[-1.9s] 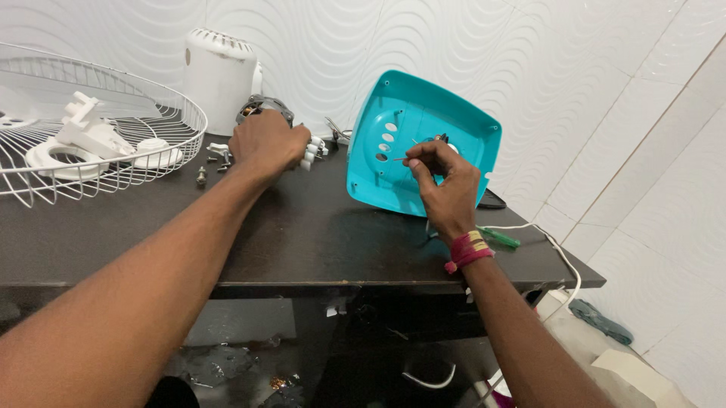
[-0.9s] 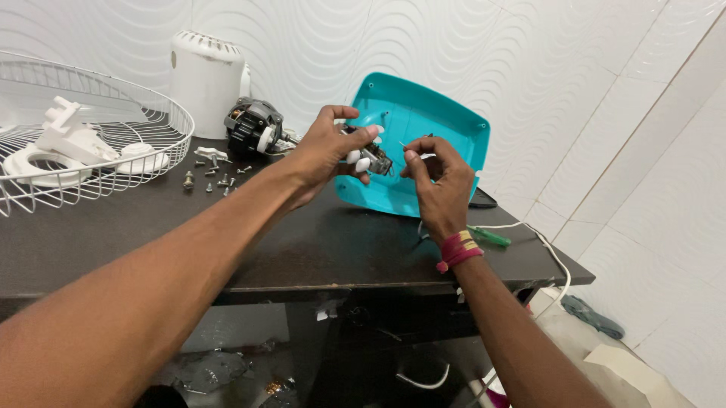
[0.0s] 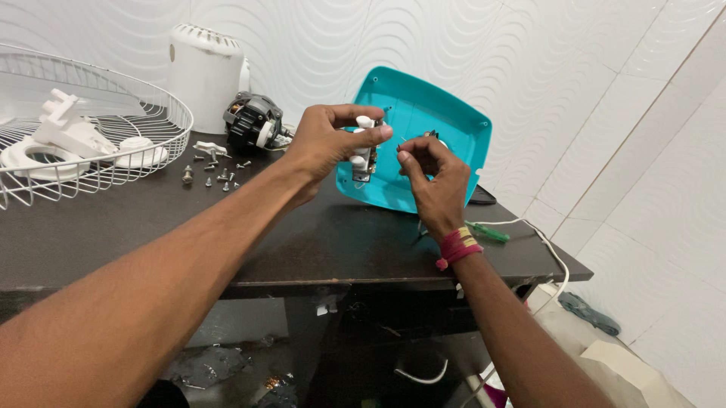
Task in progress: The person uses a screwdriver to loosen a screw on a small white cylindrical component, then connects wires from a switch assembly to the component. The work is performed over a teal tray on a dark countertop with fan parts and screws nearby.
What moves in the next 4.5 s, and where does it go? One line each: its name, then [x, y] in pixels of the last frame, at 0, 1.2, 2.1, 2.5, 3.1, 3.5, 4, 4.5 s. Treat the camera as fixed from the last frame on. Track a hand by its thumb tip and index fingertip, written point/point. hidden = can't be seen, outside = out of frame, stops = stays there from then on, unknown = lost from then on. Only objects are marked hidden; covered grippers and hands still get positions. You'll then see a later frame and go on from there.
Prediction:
switch assembly with white push buttons: [364, 150] [362, 117] [351, 152] hidden hidden hidden [363, 169] [363, 170]
white power cord with stripped wire ends: [420, 227] [423, 204] [415, 232] stops
left hand: [385, 137]/[379, 120] [373, 139]/[359, 96] [361, 167]/[332, 161] [334, 172]/[345, 165] [381, 169]/[372, 165] [386, 173]/[371, 167] [380, 175]/[369, 168] [381, 179]/[371, 169]
right hand: [402, 152]/[401, 151] [477, 168]/[474, 149] [382, 170]/[382, 161] [391, 169]/[389, 169] [388, 167]/[387, 173] [386, 170]/[385, 174] stops

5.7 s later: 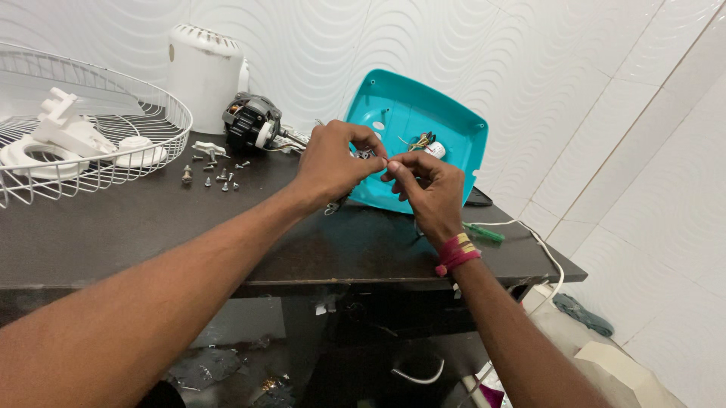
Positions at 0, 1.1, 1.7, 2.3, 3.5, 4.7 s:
switch assembly with white push buttons: [354, 168] [355, 173] [347, 178] [343, 178] [353, 184] [362, 167]
white power cord with stripped wire ends: [416, 227] [415, 201] [412, 198] [406, 199] [409, 215] [414, 220]
left hand: [385, 163]/[381, 158] [370, 130]/[374, 136] [376, 136]/[377, 143] [360, 146]/[366, 145] [387, 173]/[383, 152] [357, 139]/[358, 134]
right hand: [392, 162]/[388, 165] [497, 307]/[488, 307] [432, 401]/[436, 378] [438, 405]/[437, 394] [397, 174]/[394, 175] [403, 154]/[401, 154]

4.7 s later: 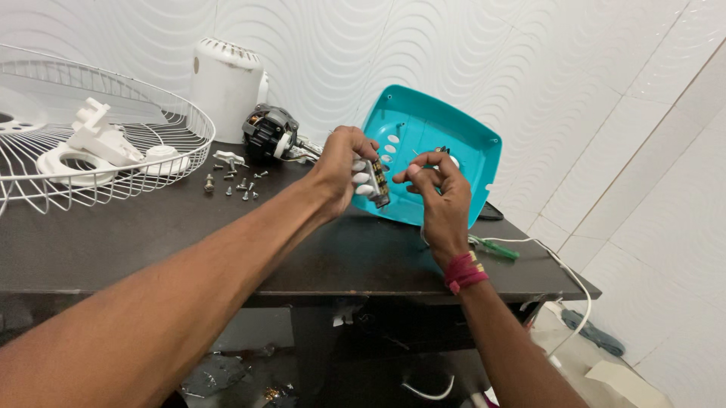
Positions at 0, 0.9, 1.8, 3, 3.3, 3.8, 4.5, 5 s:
switch assembly with white push buttons: [373, 179] [371, 176] [374, 178] [376, 177] [374, 175] [383, 161] [380, 158] [377, 162]
white power cord with stripped wire ends: [423, 232] hidden hidden hidden hidden hidden hidden [403, 182]
left hand: [369, 152]/[370, 146] [374, 156]/[383, 149] [386, 163]/[389, 149] [394, 166]/[397, 150] [393, 169]/[396, 148] [395, 171]/[389, 145] [388, 181]/[386, 145] [390, 164]/[393, 142]
right hand: [414, 167]/[411, 167] [400, 172]/[396, 169] [398, 173]/[397, 171] [398, 176]/[398, 171] [398, 176]/[398, 172] [403, 173]/[422, 167] [394, 171]/[393, 174] [414, 164]/[409, 166]

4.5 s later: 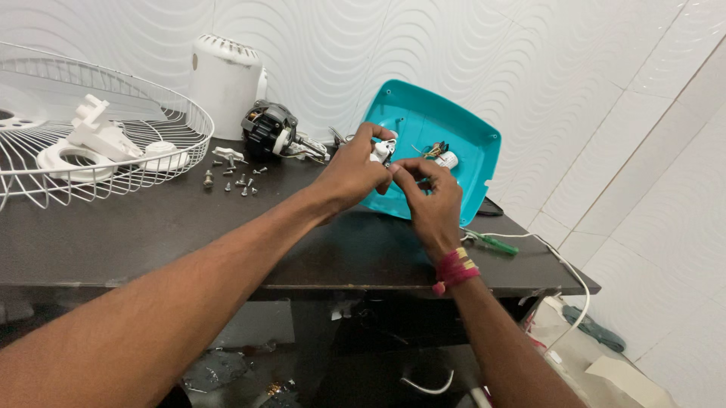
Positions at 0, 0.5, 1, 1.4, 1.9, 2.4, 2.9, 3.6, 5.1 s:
switch assembly with white push buttons: [381, 154] [379, 158] [363, 144] [375, 140] [388, 147] [393, 147] [391, 149] stops
white power cord with stripped wire ends: hidden [405, 178] [424, 208] stops
left hand: [389, 177]/[388, 141] [391, 160]/[394, 138] [375, 140]/[370, 132] [391, 141]/[379, 115] [405, 124]/[395, 113] [400, 139]/[402, 118] [399, 143]/[401, 122] [401, 149]/[402, 123] [401, 154]/[401, 127]
right hand: [395, 166]/[394, 169] [416, 160]/[411, 162] [448, 166]/[456, 149] [426, 157]/[425, 148] [417, 158]/[418, 151] [417, 159]/[419, 154] [416, 161]/[418, 156] [427, 154]/[423, 157] [430, 164]/[432, 164]

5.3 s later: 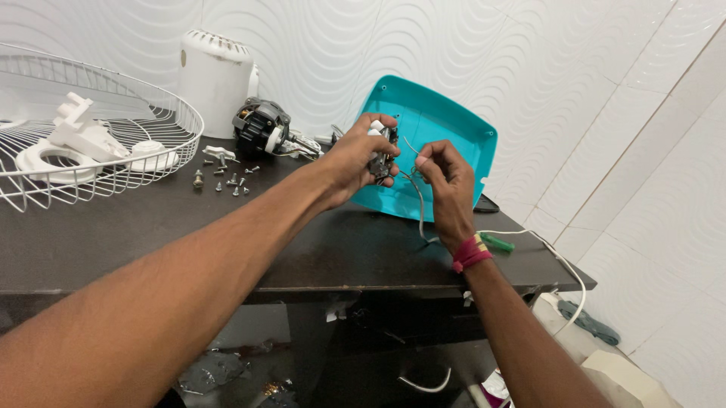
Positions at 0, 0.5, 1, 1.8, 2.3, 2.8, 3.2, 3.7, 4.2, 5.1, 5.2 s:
switch assembly with white push buttons: [381, 151] [382, 152] [383, 154] [379, 161] [378, 173] [380, 171] [382, 175] [382, 176] [384, 171] [397, 165] [398, 165]
white power cord with stripped wire ends: [422, 211] [423, 212] [424, 216] [423, 225] [425, 216] [425, 216] [424, 216] [424, 217] [424, 218] [423, 227] [423, 226]
left hand: [394, 149]/[393, 124] [393, 150]/[397, 125] [393, 150]/[395, 125] [383, 149]/[391, 141] [384, 156]/[392, 168] [386, 156]/[392, 168] [391, 161]/[396, 173] [395, 164]/[396, 173] [396, 165]/[397, 170] [405, 149]/[394, 149] [408, 149]/[397, 145]
right hand: [420, 157]/[421, 162] [414, 155]/[415, 157] [412, 161]/[421, 161] [408, 172]/[410, 164] [410, 172]/[433, 166] [408, 176]/[432, 164] [409, 174]/[434, 163] [409, 171]/[434, 162] [405, 169]/[431, 163] [404, 164]/[408, 156] [406, 162]/[410, 157]

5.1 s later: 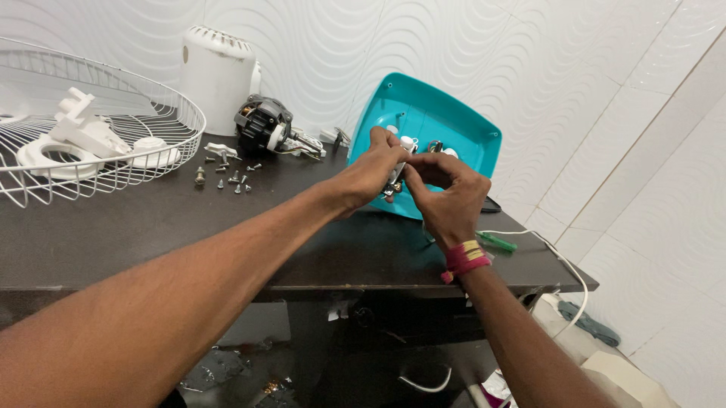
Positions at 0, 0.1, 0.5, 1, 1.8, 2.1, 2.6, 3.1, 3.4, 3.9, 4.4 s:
white power cord with stripped wire ends: [425, 228] [425, 228] [424, 228] [426, 212] [426, 211] [428, 210] [430, 212] [434, 214] stops
left hand: [408, 149]/[397, 149] [411, 149]/[399, 145] [415, 156]/[401, 148] [417, 157]/[399, 145] [398, 136]/[411, 154] [387, 135]/[410, 152] [378, 141]/[403, 166] [376, 160]/[405, 171] stops
right hand: [407, 165]/[411, 157] [409, 163]/[413, 158] [416, 159]/[421, 159] [426, 159]/[431, 153] [424, 160]/[437, 148] [425, 162]/[436, 154] [423, 163]/[451, 166] stops

